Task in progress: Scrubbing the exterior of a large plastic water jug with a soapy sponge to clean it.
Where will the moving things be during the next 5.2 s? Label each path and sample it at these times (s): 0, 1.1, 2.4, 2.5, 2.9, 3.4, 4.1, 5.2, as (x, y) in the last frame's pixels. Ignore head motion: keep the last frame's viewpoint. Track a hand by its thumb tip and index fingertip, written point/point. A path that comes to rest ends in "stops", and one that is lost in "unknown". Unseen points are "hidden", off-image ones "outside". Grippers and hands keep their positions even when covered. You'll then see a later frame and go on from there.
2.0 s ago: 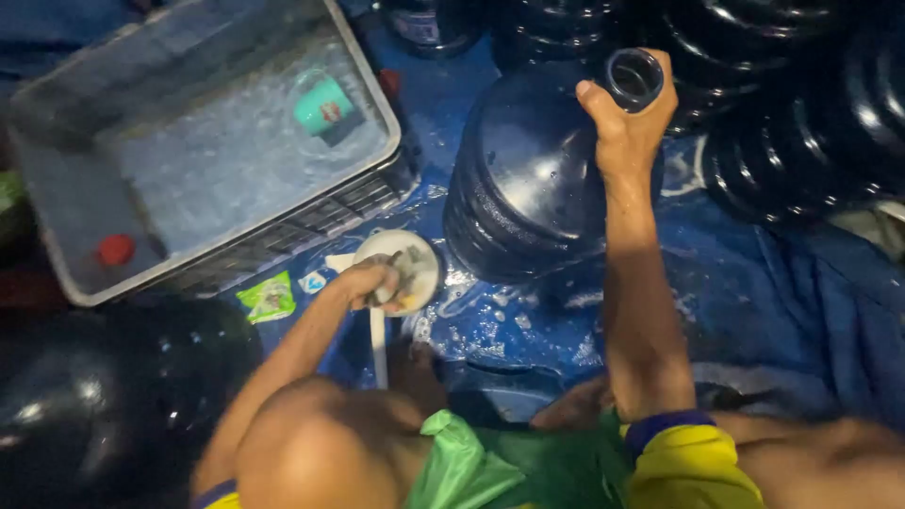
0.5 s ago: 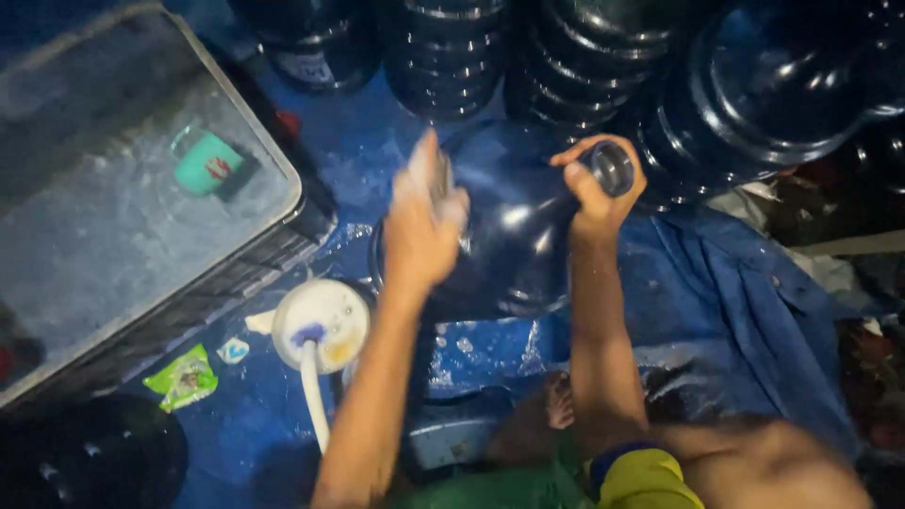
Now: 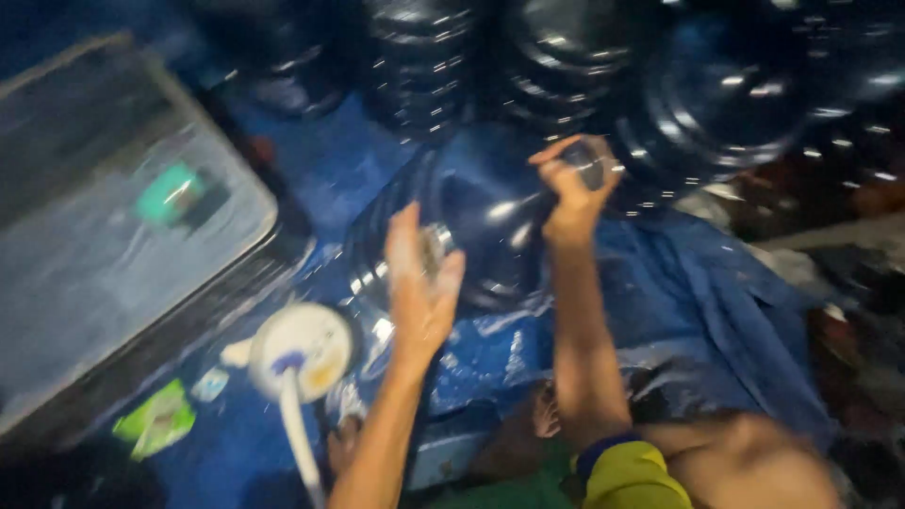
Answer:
large blue plastic water jug: (474, 219) (464, 226) (441, 231) (447, 243) (437, 255) (426, 244) (423, 238) (434, 254)
soapy sponge: (431, 249) (408, 227) (432, 256) (398, 191) (398, 174) (391, 161) (367, 204) (363, 243)
left hand: (462, 255)/(415, 206) (442, 232)/(388, 183) (470, 260)/(444, 205) (425, 205)/(395, 154) (428, 176)/(395, 128) (424, 175)/(389, 124) (398, 200)/(350, 165) (392, 248)/(338, 222)
right hand: (543, 165)/(553, 155) (552, 164)/(560, 148) (526, 168)/(534, 145) (528, 188)/(533, 159) (487, 199)/(500, 171) (472, 176)/(487, 158) (449, 225)/(472, 192) (397, 245)/(414, 217)

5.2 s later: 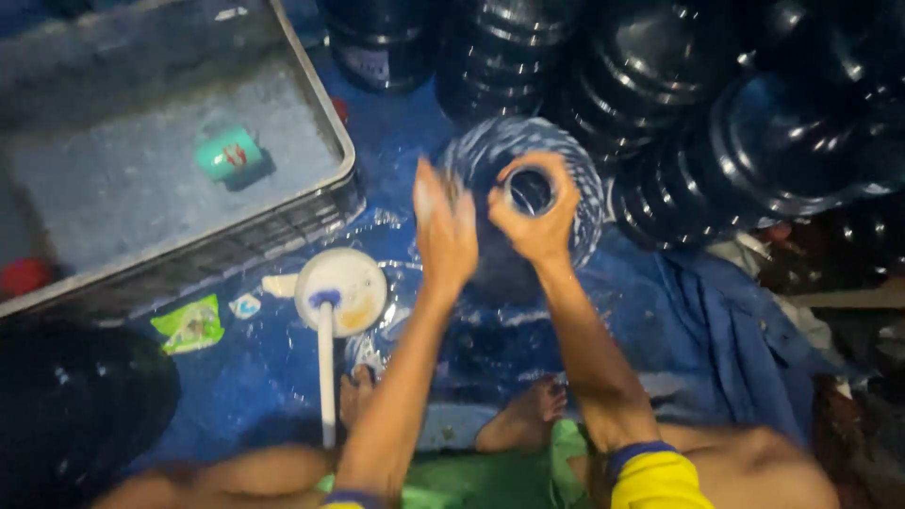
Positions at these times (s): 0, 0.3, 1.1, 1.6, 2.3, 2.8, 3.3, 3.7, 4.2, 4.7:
large blue plastic water jug: (518, 209) (495, 197) (521, 198) (529, 197) (525, 194) (529, 205) (523, 209) (518, 214) (526, 218) (525, 210)
soapy sponge: (445, 194) (506, 252) (547, 241) (523, 253) (528, 257) (493, 255) (506, 253) (488, 236) (476, 228) (480, 175)
left hand: (469, 205)/(430, 169) (533, 261)/(508, 218) (561, 259)/(569, 216) (537, 273)/(532, 224) (541, 270)/(533, 225) (504, 260)/(466, 229) (533, 257)/(490, 215) (508, 237)/(476, 190) (499, 231)/(461, 187) (502, 176)/(469, 130)
right hand: (487, 195)/(509, 173) (527, 183)/(559, 156) (555, 160)/(589, 139) (559, 170)/(595, 147) (565, 167)/(605, 139) (567, 145)/(598, 139) (628, 150)/(641, 147) (617, 151)/(632, 140) (598, 208)/(617, 179) (606, 200)/(624, 170)

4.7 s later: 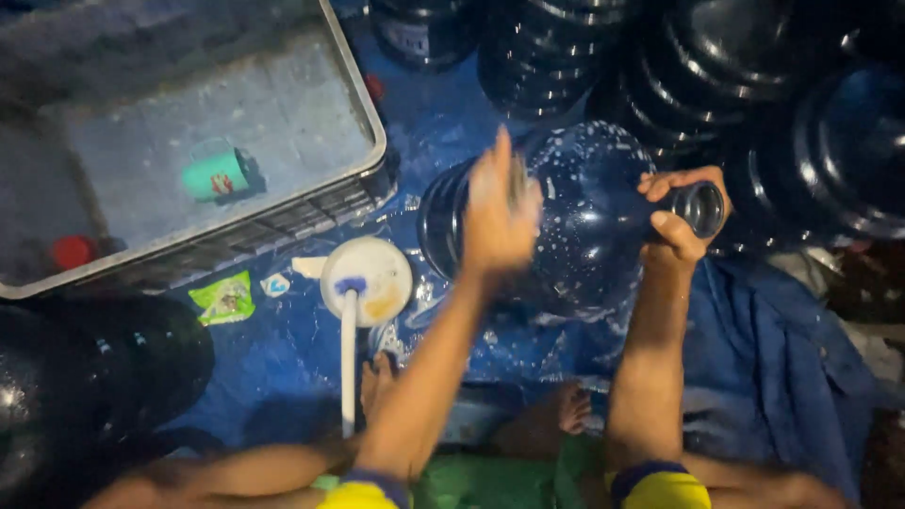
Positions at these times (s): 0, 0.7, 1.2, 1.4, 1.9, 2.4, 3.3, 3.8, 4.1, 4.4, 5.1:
large blue plastic water jug: (559, 219) (572, 217) (568, 227) (564, 237) (555, 264) (558, 241) (560, 235) (550, 231) (543, 222) (540, 194) (542, 198)
soapy sponge: (512, 180) (549, 277) (523, 210) (521, 174) (503, 249) (504, 209) (524, 148) (505, 155) (489, 156) (530, 272) (492, 246)
left hand: (536, 182)/(504, 130) (574, 288)/(541, 231) (548, 221)/(508, 162) (538, 181)/(513, 130) (516, 259)/(487, 201) (515, 214)/(490, 165) (534, 143)/(522, 114) (524, 168)/(503, 122) (518, 179)/(485, 131) (564, 278)/(532, 240) (513, 254)/(485, 214)
right hand: (652, 216)/(675, 183) (695, 152)/(733, 162) (689, 203)/(714, 180) (682, 201)/(702, 178) (660, 199)/(700, 187) (678, 216)/(695, 192) (636, 201)/(656, 176) (639, 182)/(662, 162) (640, 171)/(664, 161) (645, 144)/(670, 135) (598, 191)/(623, 162)

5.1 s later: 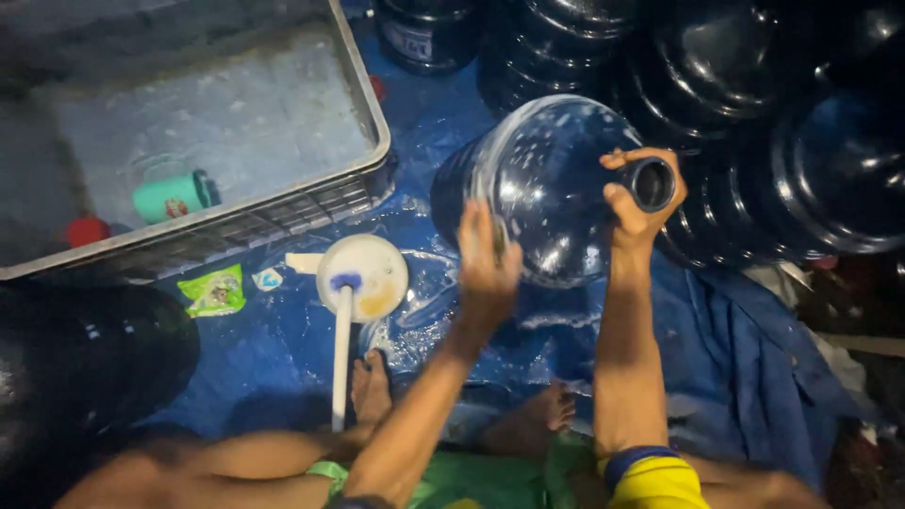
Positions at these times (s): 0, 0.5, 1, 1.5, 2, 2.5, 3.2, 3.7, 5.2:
large blue plastic water jug: (544, 191) (546, 197) (553, 191) (543, 212) (537, 196) (549, 223) (557, 233) (551, 226) (535, 191)
soapy sponge: (493, 236) (512, 250) (520, 251) (494, 168) (473, 143) (485, 203) (512, 183) (505, 146) (537, 248)
left hand: (513, 244)/(488, 204) (546, 261)/(511, 207) (552, 255)/(532, 206) (529, 170)/(519, 130) (500, 150)/(475, 101) (515, 213)/(501, 169) (533, 191)/(499, 139) (521, 151)/(506, 114) (568, 273)/(569, 217)
right hand: (599, 186)/(623, 160) (634, 179)/(659, 160) (625, 174)/(650, 158) (579, 209)/(606, 190) (554, 179)/(588, 155) (536, 232)/(559, 199) (665, 194)/(684, 176) (639, 176)/(659, 163) (605, 153)/(638, 148)

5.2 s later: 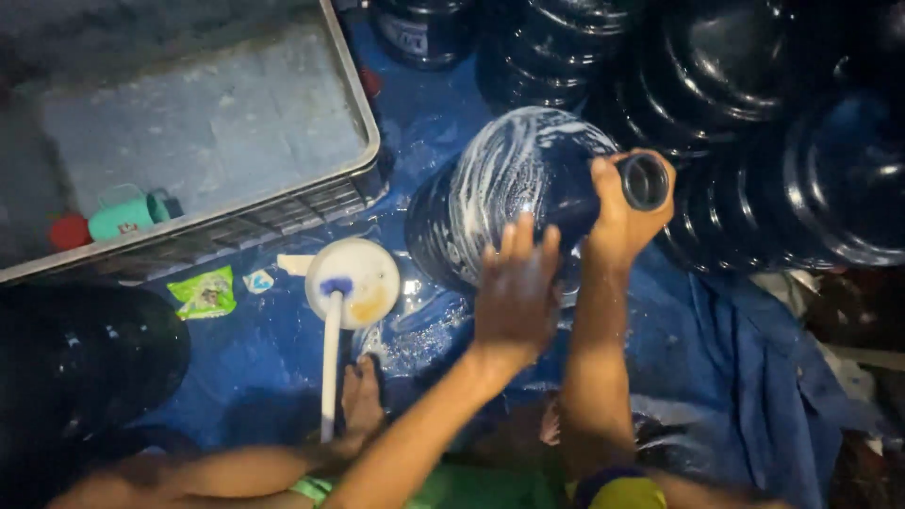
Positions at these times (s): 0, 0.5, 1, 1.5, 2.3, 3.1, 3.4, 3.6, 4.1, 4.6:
large blue plastic water jug: (520, 201) (511, 186) (540, 204) (570, 270) (562, 243) (579, 244) (572, 238) (564, 239) (558, 237) (551, 238)
soapy sponge: (523, 262) (466, 194) (447, 254) (372, 276) (430, 240) (464, 213) (445, 223) (500, 246) (506, 236) (439, 226)
left hand: (556, 287)/(555, 229) (500, 209)/(484, 169) (454, 250)/(436, 225) (374, 262)/(377, 271) (428, 249)/(412, 209) (480, 216)/(458, 198) (459, 217)/(436, 199) (505, 236)/(489, 219) (543, 258)/(510, 206) (463, 222)/(448, 207)
right hand: (593, 161)/(629, 155) (522, 170)/(560, 153) (645, 165)/(673, 160) (774, 267)/(777, 258) (750, 248)/(730, 241) (724, 253)/(743, 250) (743, 251)/(752, 250) (738, 239)/(744, 238) (755, 242)/(749, 241) (746, 248)/(732, 245)

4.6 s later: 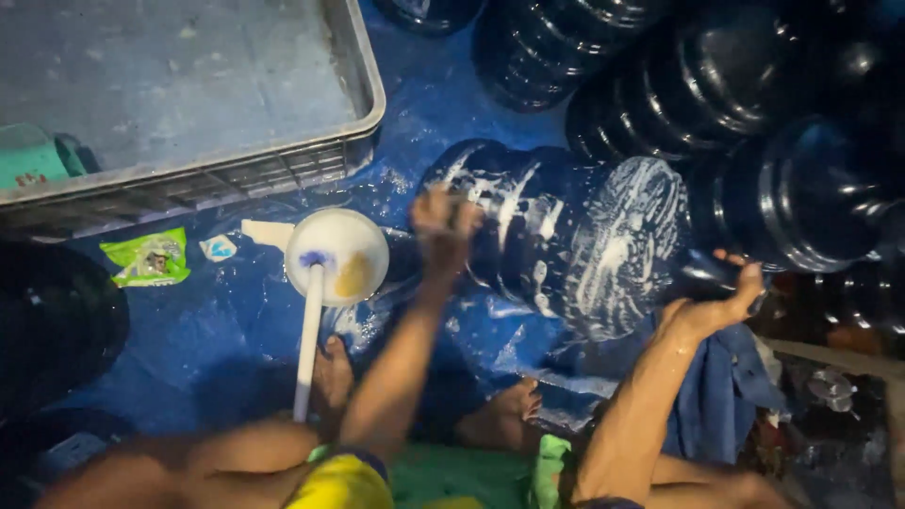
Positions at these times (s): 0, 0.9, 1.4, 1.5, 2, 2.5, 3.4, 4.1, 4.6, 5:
large blue plastic water jug: (566, 238) (562, 261) (569, 240) (571, 240) (576, 238) (571, 249) (575, 253) (579, 249) (575, 239) (564, 236)
soapy sponge: (450, 212) (484, 215) (447, 193) (489, 209) (534, 228) (508, 222) (351, 251) (353, 251) (542, 240) (553, 248)
left hand: (474, 211)/(464, 193) (514, 220)/(504, 204) (473, 194)/(436, 172) (518, 216)/(490, 179) (567, 251)/(540, 195) (538, 227)/(509, 185) (355, 239)/(352, 240) (346, 245)/(355, 239) (535, 262)/(546, 210) (555, 259)/(572, 222)
right hand: (755, 270)/(741, 265) (748, 297)/(729, 294) (744, 268)/(730, 264) (736, 257)/(729, 256) (736, 256)/(728, 258) (752, 275)/(740, 283) (755, 303)/(736, 296) (757, 291)/(736, 284) (740, 277)/(732, 271) (733, 261)/(728, 263)

